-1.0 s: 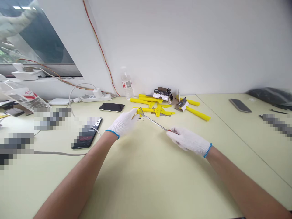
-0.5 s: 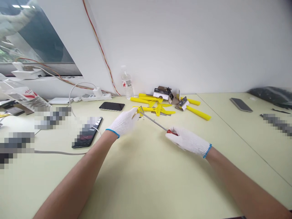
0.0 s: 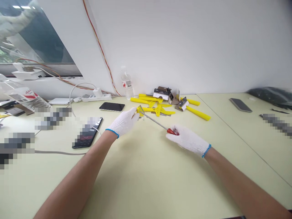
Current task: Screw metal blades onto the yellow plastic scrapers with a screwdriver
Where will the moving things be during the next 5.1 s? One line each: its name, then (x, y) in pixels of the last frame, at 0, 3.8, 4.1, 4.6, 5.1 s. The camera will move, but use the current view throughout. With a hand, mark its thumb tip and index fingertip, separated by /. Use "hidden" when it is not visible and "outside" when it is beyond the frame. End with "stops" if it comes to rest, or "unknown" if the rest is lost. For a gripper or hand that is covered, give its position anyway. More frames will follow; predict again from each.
red-handled screwdriver: (162, 127) (166, 124) (165, 134) (165, 125) (165, 125)
right hand: (168, 135)/(173, 137) (175, 130)/(176, 131) (176, 135)/(175, 135) (146, 115)/(146, 117) (143, 115)/(144, 116)

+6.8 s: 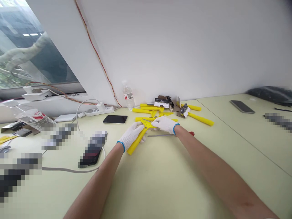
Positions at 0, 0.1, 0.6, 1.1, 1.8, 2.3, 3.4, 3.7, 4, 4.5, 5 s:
yellow plastic scraper with metal blade: (141, 134) (141, 134) (144, 126) (143, 123) (138, 129) (140, 135) (141, 136) (141, 136) (140, 136) (141, 138) (141, 139)
left hand: (149, 129)/(148, 129) (149, 129)/(148, 130) (149, 126)/(147, 129) (147, 126)/(143, 126) (146, 123)/(143, 128) (149, 124)/(146, 131) (151, 129)/(149, 134) (151, 128)/(149, 134) (150, 125)/(148, 130) (151, 130)/(149, 136) (150, 129)/(149, 134)

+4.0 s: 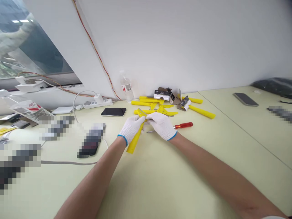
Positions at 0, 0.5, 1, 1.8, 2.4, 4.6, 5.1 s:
yellow plastic scraper with metal blade: (139, 128) (140, 130) (140, 131) (140, 121) stops
right hand: (149, 120)/(145, 120) (152, 124)/(150, 123) (152, 125)/(150, 123) (149, 119)/(149, 121) (149, 116)/(149, 115) unknown

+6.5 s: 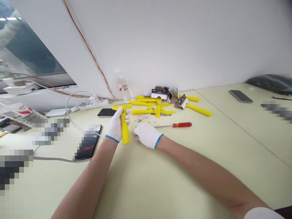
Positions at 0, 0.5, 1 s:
yellow plastic scraper with metal blade: (124, 120) (131, 121) (132, 125)
right hand: (136, 138)/(137, 138) (148, 119)/(149, 120) unknown

